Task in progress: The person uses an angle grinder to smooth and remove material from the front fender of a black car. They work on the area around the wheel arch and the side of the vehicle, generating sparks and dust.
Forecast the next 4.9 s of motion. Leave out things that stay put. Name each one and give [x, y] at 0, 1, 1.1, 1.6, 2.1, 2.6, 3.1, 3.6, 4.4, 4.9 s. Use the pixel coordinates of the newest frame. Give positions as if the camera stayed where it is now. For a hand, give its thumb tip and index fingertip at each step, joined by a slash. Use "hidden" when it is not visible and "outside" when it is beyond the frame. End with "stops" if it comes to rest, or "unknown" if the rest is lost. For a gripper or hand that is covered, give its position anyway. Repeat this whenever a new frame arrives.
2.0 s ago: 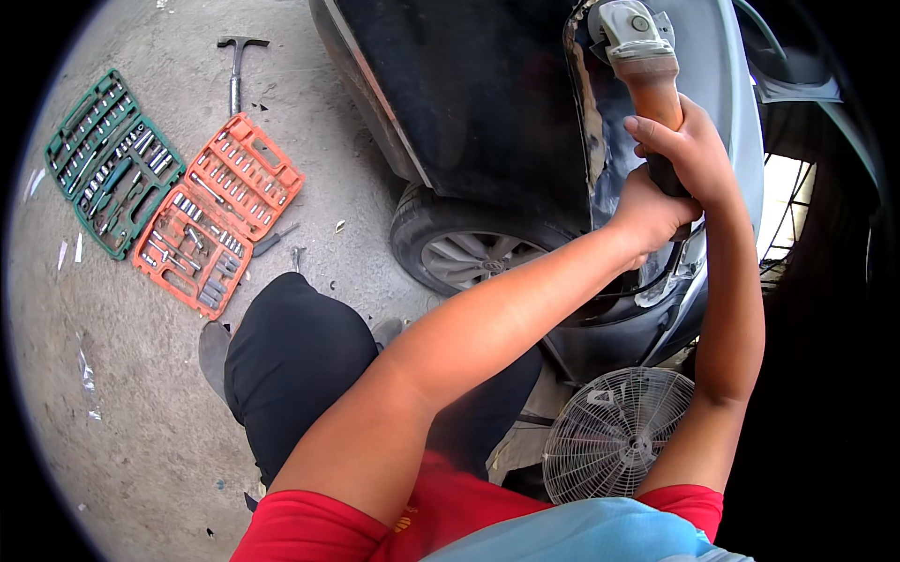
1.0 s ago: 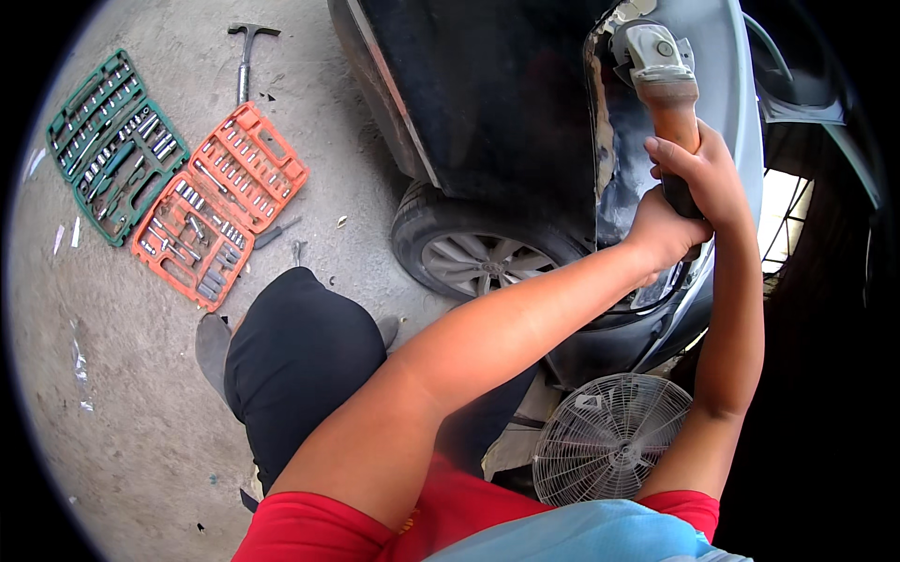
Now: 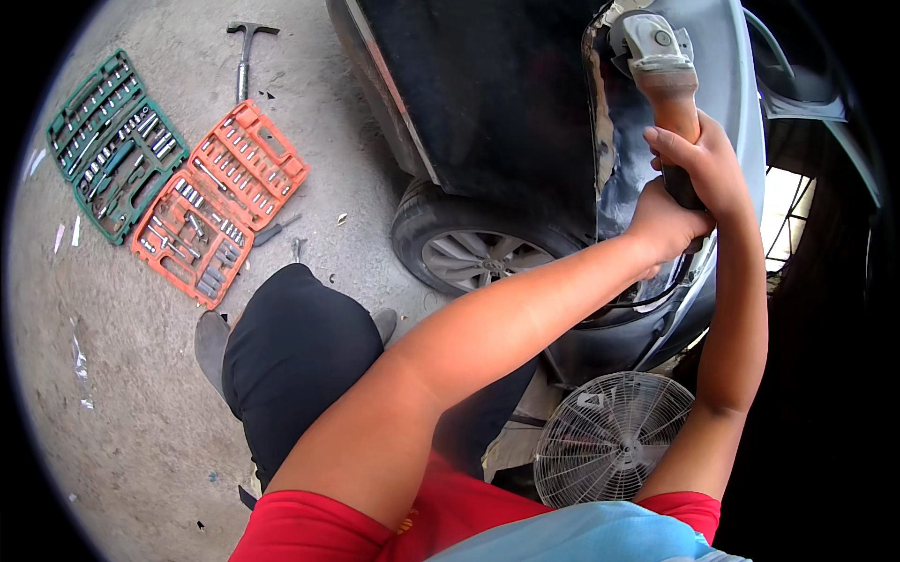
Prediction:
orange angle grinder: [676, 118] [676, 108] [676, 107] [673, 114] [677, 135] [666, 124] [672, 131] [669, 143] [664, 128] [671, 121]
right hand: [648, 131]/[659, 131] [649, 120]/[659, 120] [648, 120]/[658, 119] [646, 131]/[658, 129] [646, 146]/[660, 141] [639, 144]/[653, 138] [642, 149]/[658, 143] [639, 161]/[658, 152] [638, 149]/[654, 142] [643, 140]/[658, 135]

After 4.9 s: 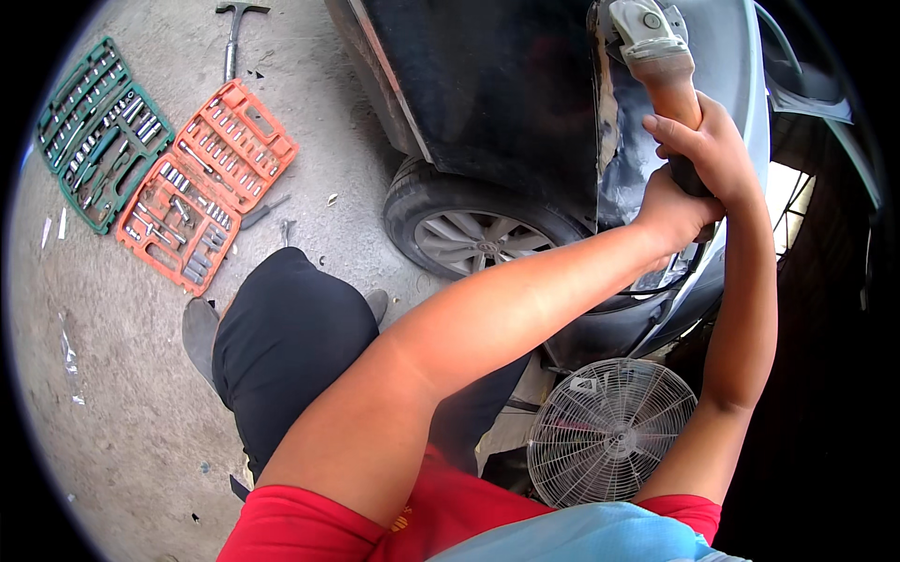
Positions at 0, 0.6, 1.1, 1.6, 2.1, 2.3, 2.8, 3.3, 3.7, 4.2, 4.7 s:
orange angle grinder: [676, 107] [690, 90] [681, 98] [690, 97] [684, 84] [693, 104] [678, 98] [692, 184] [650, 246] [681, 196] [703, 124]
left hand: [725, 210]/[717, 195] [721, 200]/[713, 186] [708, 210]/[704, 195] [713, 211]/[708, 195] [718, 204]/[712, 189] [718, 212]/[711, 195] [701, 201]/[698, 182] [639, 273]/[641, 254] [595, 308]/[593, 297] [651, 276]/[646, 246] [719, 237]/[699, 180]
right hand: [648, 125]/[662, 121] [662, 98]/[668, 99] [659, 101]/[659, 96] [665, 97]/[667, 95] [661, 88]/[663, 89] [668, 99]/[670, 100] [658, 96]/[658, 93] [682, 195]/[673, 176] [633, 259]/[633, 238] [674, 218]/[672, 182] [696, 133]/[684, 125]

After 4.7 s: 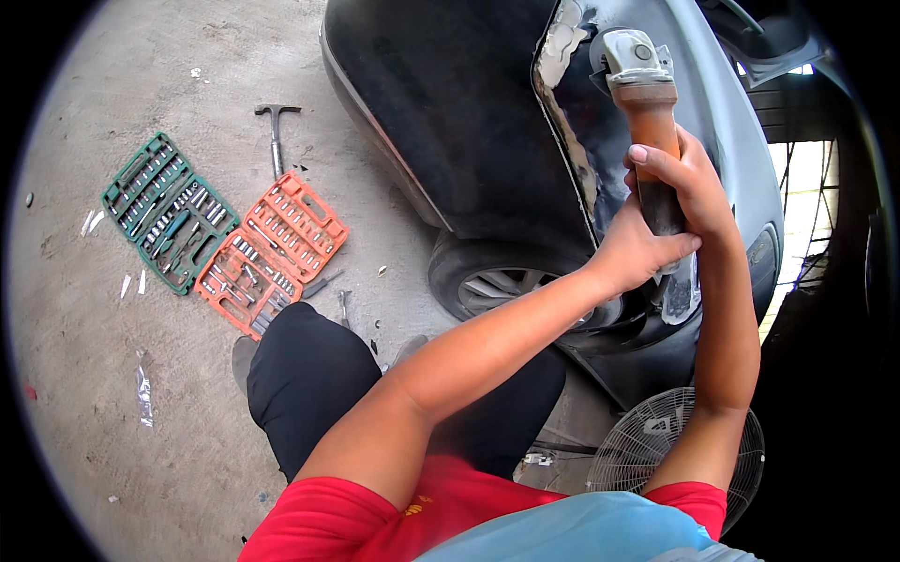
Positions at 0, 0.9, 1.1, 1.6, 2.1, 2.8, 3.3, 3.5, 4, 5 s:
orange angle grinder: [652, 136] [637, 111] [627, 98] [628, 91] [639, 84] [647, 80] [644, 70] [649, 76] [654, 67] [645, 40]
left hand: [696, 237]/[674, 189] [682, 176]/[679, 160] [677, 166]/[681, 153] [681, 159]/[686, 150] [696, 158]/[694, 146] [704, 152]/[702, 141] [705, 139]/[703, 131] [708, 142]/[707, 134] [711, 132]/[708, 124] [708, 100]/[712, 104]
right hand: [636, 149]/[638, 143] [615, 120]/[625, 120] [608, 114]/[620, 112] [610, 105]/[623, 105] [619, 98]/[630, 99] [624, 87]/[636, 94] [620, 73]/[633, 81] [625, 79]/[638, 86] [629, 67]/[642, 78] [623, 40]/[637, 54]

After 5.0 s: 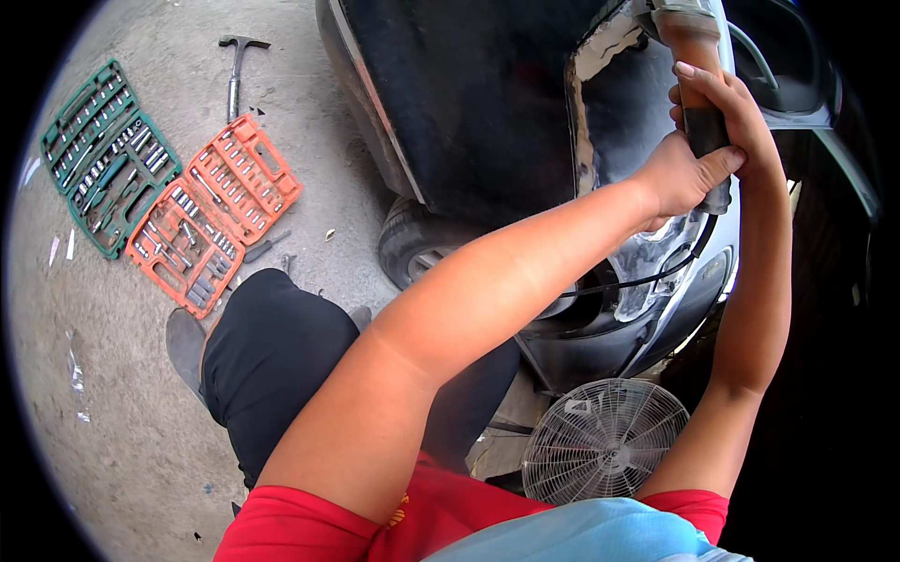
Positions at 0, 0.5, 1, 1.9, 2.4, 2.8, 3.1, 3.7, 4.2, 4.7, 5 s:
orange angle grinder: [699, 76] [705, 82] [701, 96] [688, 85] [694, 110] [689, 111] [688, 122] [673, 111] [676, 134] [665, 120] [671, 120]
left hand: [744, 154]/[736, 152] [748, 160]/[737, 160] [741, 172]/[732, 164] [733, 174]/[723, 160] [733, 187]/[723, 173] [729, 189]/[718, 172] [723, 199]/[712, 180] [716, 195]/[708, 178] [715, 213]/[703, 192] [711, 206]/[698, 183] [712, 200]/[701, 181]
right hand: [682, 69]/[679, 80] [688, 74]/[684, 85] [681, 87]/[678, 98] [672, 86]/[670, 96] [676, 103]/[674, 112] [672, 109]/[669, 115] [667, 118]/[665, 124] [658, 114]/[656, 117] [657, 135]/[657, 136] [649, 130]/[651, 130] [650, 124]/[652, 126]

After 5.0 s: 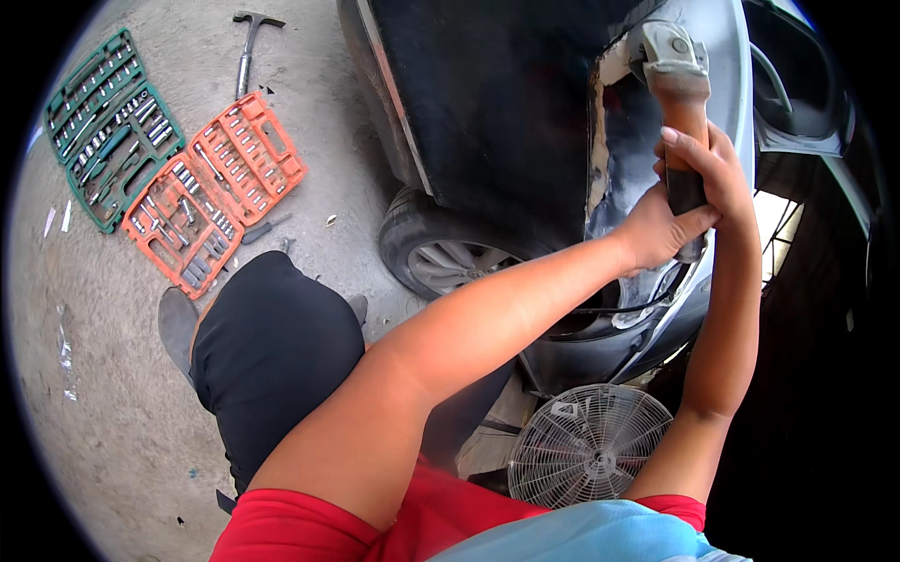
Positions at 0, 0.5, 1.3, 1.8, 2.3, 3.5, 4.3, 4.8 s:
orange angle grinder: [685, 129] [691, 120] [682, 148] [675, 127] [685, 138] [672, 138] [669, 155] [664, 143]
left hand: [720, 212]/[709, 192] [727, 209]/[717, 193] [716, 224]/[706, 205] [719, 213]/[709, 199] [721, 220]/[712, 200] [711, 221]/[703, 203] [707, 232]/[699, 214] [705, 225]/[699, 205]
right hand: [665, 132]/[666, 134] [677, 122]/[672, 126] [662, 147]/[662, 148] [658, 133]/[660, 134] [666, 138]/[665, 141] [652, 145]/[655, 144] [649, 161]/[653, 160] [643, 154]/[647, 151]

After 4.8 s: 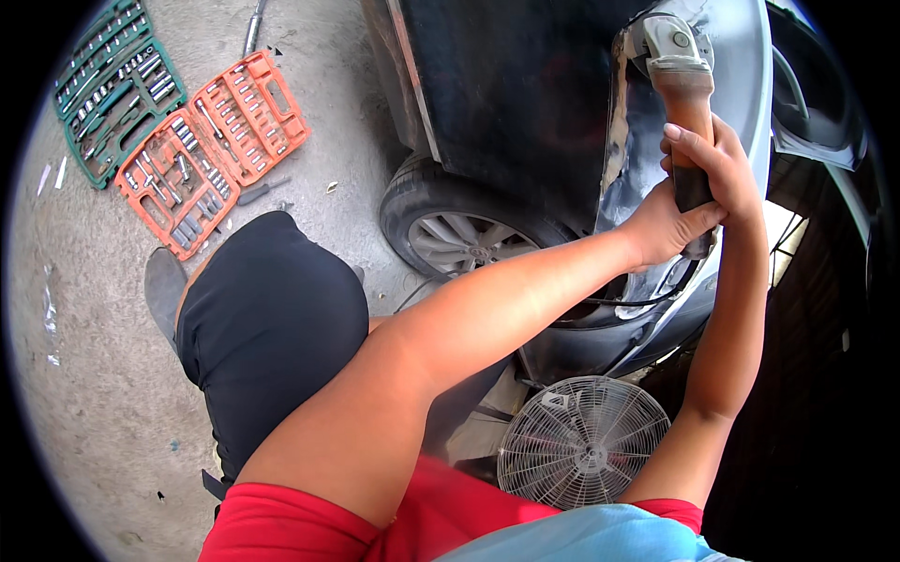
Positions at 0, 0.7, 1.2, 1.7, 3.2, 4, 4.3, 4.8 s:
orange angle grinder: [689, 125] [692, 125] [689, 123] [689, 131] [679, 136] [683, 157] [683, 139] [688, 138]
left hand: [728, 212]/[719, 194] [732, 208]/[724, 199] [730, 208]/[721, 192] [727, 206]/[716, 188] [721, 217]/[714, 210] [723, 238]/[714, 228] [728, 223]/[718, 202] [732, 218]/[721, 201]
right hand: [669, 132]/[671, 133] [673, 130]/[675, 133] [669, 127]/[672, 130] [671, 135]/[673, 139] [659, 146]/[663, 140] [662, 165]/[666, 158] [667, 153]/[670, 148] [672, 144]/[672, 145]

